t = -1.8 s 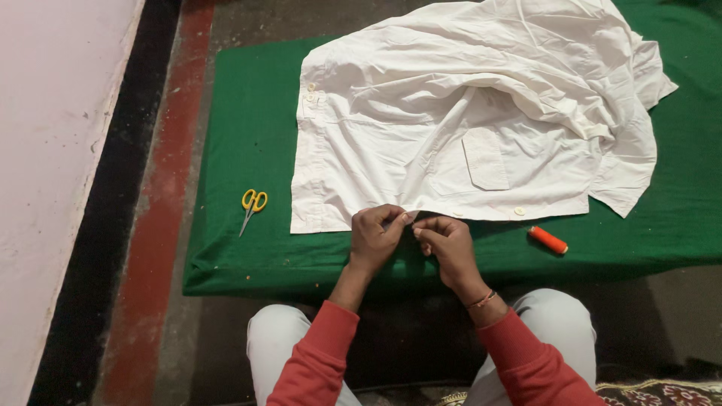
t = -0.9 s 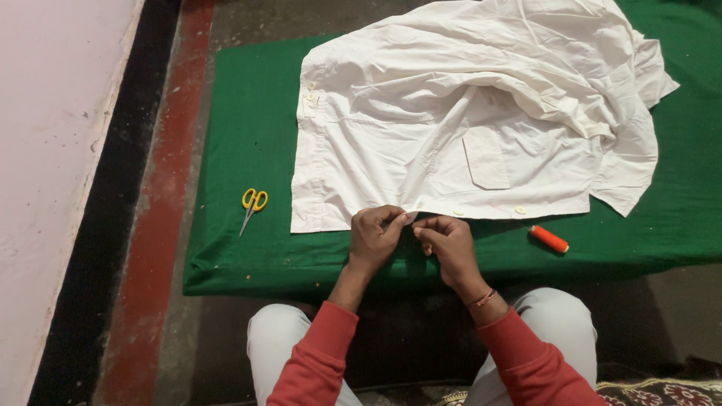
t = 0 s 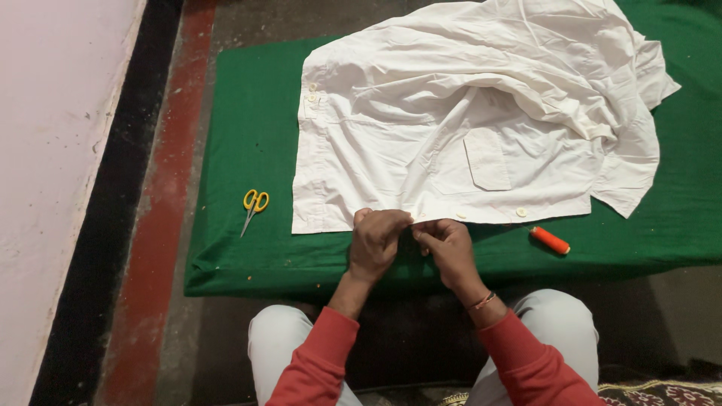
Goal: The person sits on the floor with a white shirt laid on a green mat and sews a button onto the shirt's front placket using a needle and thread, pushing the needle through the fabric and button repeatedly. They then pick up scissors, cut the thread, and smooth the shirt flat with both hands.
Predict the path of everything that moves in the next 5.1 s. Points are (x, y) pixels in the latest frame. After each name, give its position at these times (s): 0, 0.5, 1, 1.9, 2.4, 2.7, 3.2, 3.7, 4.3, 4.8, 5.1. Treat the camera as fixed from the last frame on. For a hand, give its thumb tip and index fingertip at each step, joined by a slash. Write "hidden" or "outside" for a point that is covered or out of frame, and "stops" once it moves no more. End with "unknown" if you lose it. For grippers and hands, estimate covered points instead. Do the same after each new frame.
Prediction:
sewing needle with orange thread: hidden hidden hidden hidden hidden (436, 183) (465, 152) (467, 163) (468, 160) (434, 194) (420, 217)
left hand: (401, 224)/(408, 220) (407, 230)/(413, 228) (388, 219)/(399, 222) (409, 210)/(412, 212) (415, 208)/(415, 209) (414, 210)/(414, 213) (411, 207)/(408, 213) (412, 208)/(409, 213) (416, 217)/(417, 214) (415, 217)/(416, 214) (412, 225)/(409, 229)
right hand: (415, 233)/(414, 230) (418, 235)/(417, 233) (421, 228)/(417, 219) (446, 225)/(451, 221) (424, 211)/(425, 206) (439, 190)/(439, 190) (461, 175)/(460, 174) (489, 179)/(492, 177) (469, 206)/(472, 187) (438, 211)/(436, 202) (430, 218)/(432, 214)

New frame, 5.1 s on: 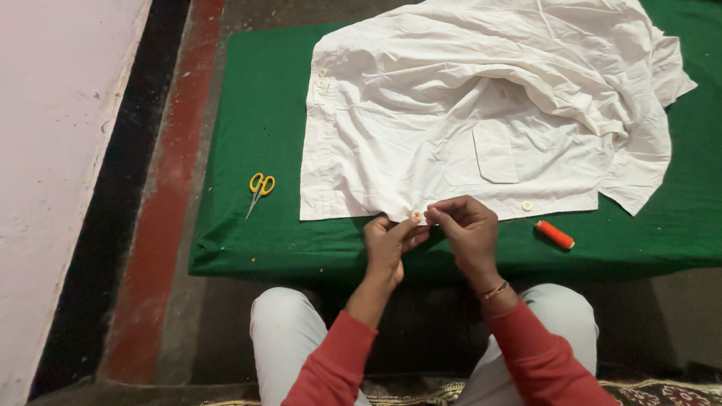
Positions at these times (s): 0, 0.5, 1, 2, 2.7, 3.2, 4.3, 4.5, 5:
sewing needle with orange thread: (424, 209) (420, 214) (420, 214) (416, 209) (416, 214) hidden (472, 140) (472, 142) (446, 198)
left hand: (415, 216)/(412, 221) (415, 216)/(412, 222) (414, 216)/(413, 220) (410, 209)/(408, 216) (411, 207)/(414, 189) (411, 199)/(410, 201) (415, 198)/(415, 200) stops
right hand: (433, 210)/(436, 206) (427, 215)/(429, 211) (426, 215)/(427, 210) (422, 212)/(419, 203) (429, 206)/(426, 199) (444, 194)/(447, 185) (446, 169)/(448, 168) (454, 174)/(457, 171) (447, 206)/(451, 195)

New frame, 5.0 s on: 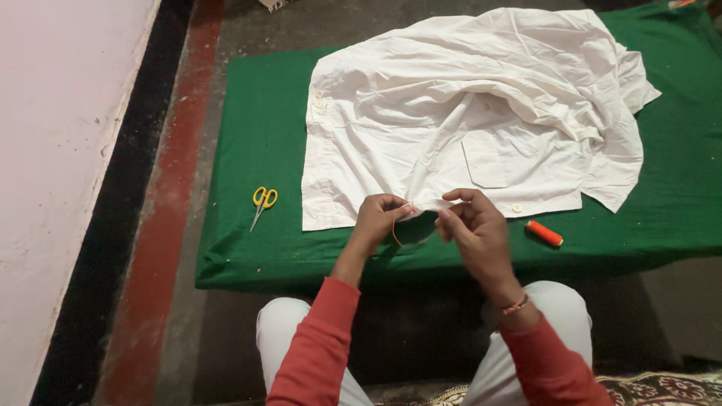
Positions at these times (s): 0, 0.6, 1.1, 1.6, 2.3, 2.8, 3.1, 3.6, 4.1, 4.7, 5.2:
sewing needle with orange thread: (441, 204) (429, 213) (426, 217) (425, 219) (423, 219) (423, 219) (424, 221) (416, 221) (416, 220) (417, 215) (418, 211)
left hand: (409, 207)/(411, 207) (412, 214)/(413, 214) (414, 214)/(414, 213) (415, 215)/(415, 215) (415, 216)/(416, 215) (416, 216)/(416, 215) (415, 219)/(415, 217) (413, 217)/(411, 212) (410, 219)/(409, 215) stops
right hand: (443, 212)/(445, 201) (438, 219)/(437, 211) (435, 223)/(437, 221) (433, 224)/(438, 222) (430, 222)/(434, 222) (430, 223)/(433, 222) (429, 224)/(433, 221) (422, 226)/(425, 221) (420, 227)/(420, 223) (437, 212)/(440, 205) (418, 211)/(421, 207)

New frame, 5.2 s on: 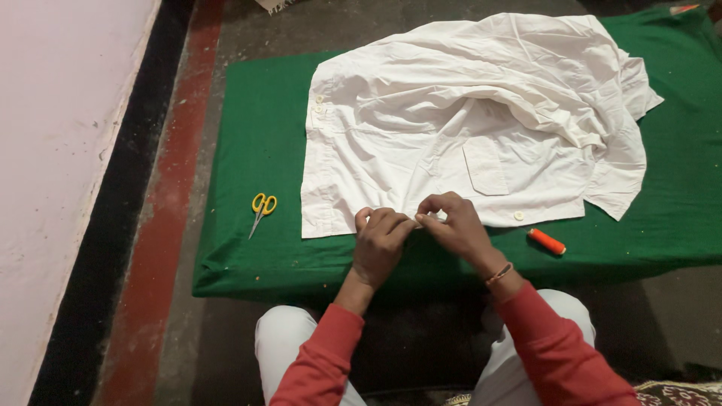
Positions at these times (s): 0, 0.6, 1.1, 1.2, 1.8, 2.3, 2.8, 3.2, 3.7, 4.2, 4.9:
sewing needle with orange thread: (419, 217) (464, 156) (465, 159) (466, 162) (469, 171) (468, 167) (445, 207) (431, 219) (426, 225) (422, 227) (421, 228)
left hand: (407, 230)/(414, 221) (404, 236)/(409, 232) (403, 234)/(410, 230) (394, 231)/(404, 224) (398, 223)/(406, 230) (411, 221)/(410, 218) (417, 233)/(418, 229) (420, 233)/(420, 227) (419, 229)/(416, 226) (418, 228)/(417, 228) (418, 231)/(413, 246)
right hand: (419, 217)/(422, 213) (446, 187)/(445, 185) (465, 187)/(458, 181) (461, 189)/(453, 184) (493, 204)/(486, 190) (473, 211)/(480, 189) (451, 220)/(450, 213) (440, 225)/(438, 217) (433, 227)/(435, 222) (427, 230)/(429, 228) (424, 231)/(429, 229)

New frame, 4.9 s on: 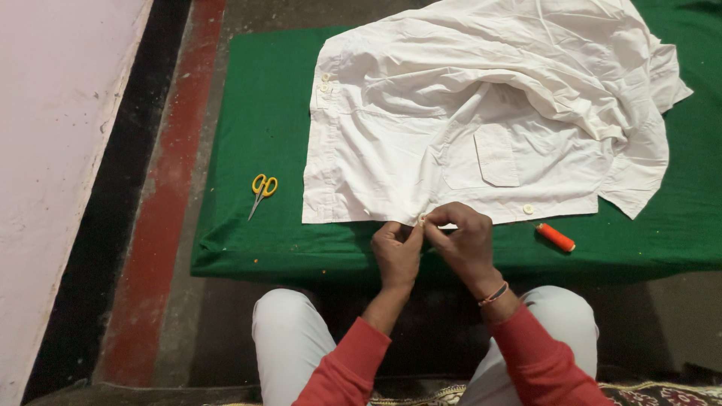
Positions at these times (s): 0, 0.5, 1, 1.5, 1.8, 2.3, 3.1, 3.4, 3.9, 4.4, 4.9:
sewing needle with orange thread: (424, 218) (420, 213) (416, 217) (412, 221) (414, 216) (417, 207) (473, 147) (473, 148) (446, 210) (434, 209) (428, 217)
left hand: (421, 220)/(415, 234) (418, 218)/(415, 228) (417, 218)/(414, 220) (401, 216)/(398, 190) (413, 208)/(414, 205) (412, 201)/(412, 206) (415, 200)/(413, 204) (414, 198)/(414, 203) (416, 206)/(419, 205) stops
right hand: (428, 221)/(433, 218) (427, 214)/(424, 206) (429, 213)/(427, 202) (434, 211)/(429, 206) (441, 186)/(439, 180) (418, 213)/(423, 207) (436, 184)/(443, 181) (444, 178)/(452, 177) (456, 213)/(455, 207) (442, 216)/(440, 209) (436, 222)/(434, 220)

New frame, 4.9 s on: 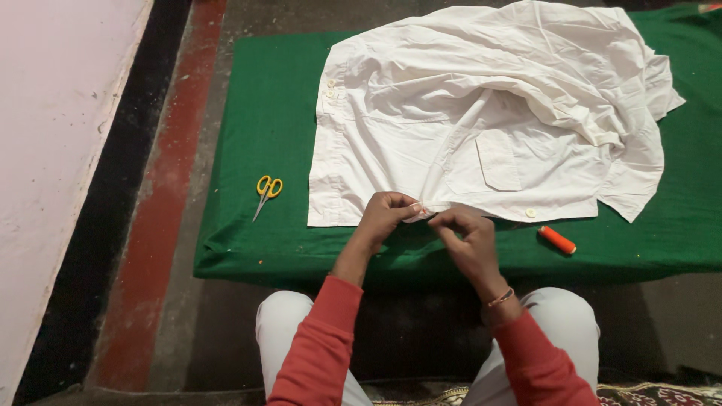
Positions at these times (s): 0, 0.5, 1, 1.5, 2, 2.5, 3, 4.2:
left hand: (418, 208)/(421, 208) (419, 207)/(422, 208) (421, 210)/(422, 209) (419, 207)/(421, 207) (420, 209)/(422, 208) (421, 210)/(423, 208) (421, 211)/(423, 209) (418, 231)/(408, 230)
right hand: (437, 225)/(435, 223) (435, 230)/(432, 224) (434, 224)/(433, 212) (433, 215)/(434, 208) (440, 215)/(446, 215) (437, 218)/(443, 217) (437, 217)/(440, 216) (430, 224)/(440, 202)

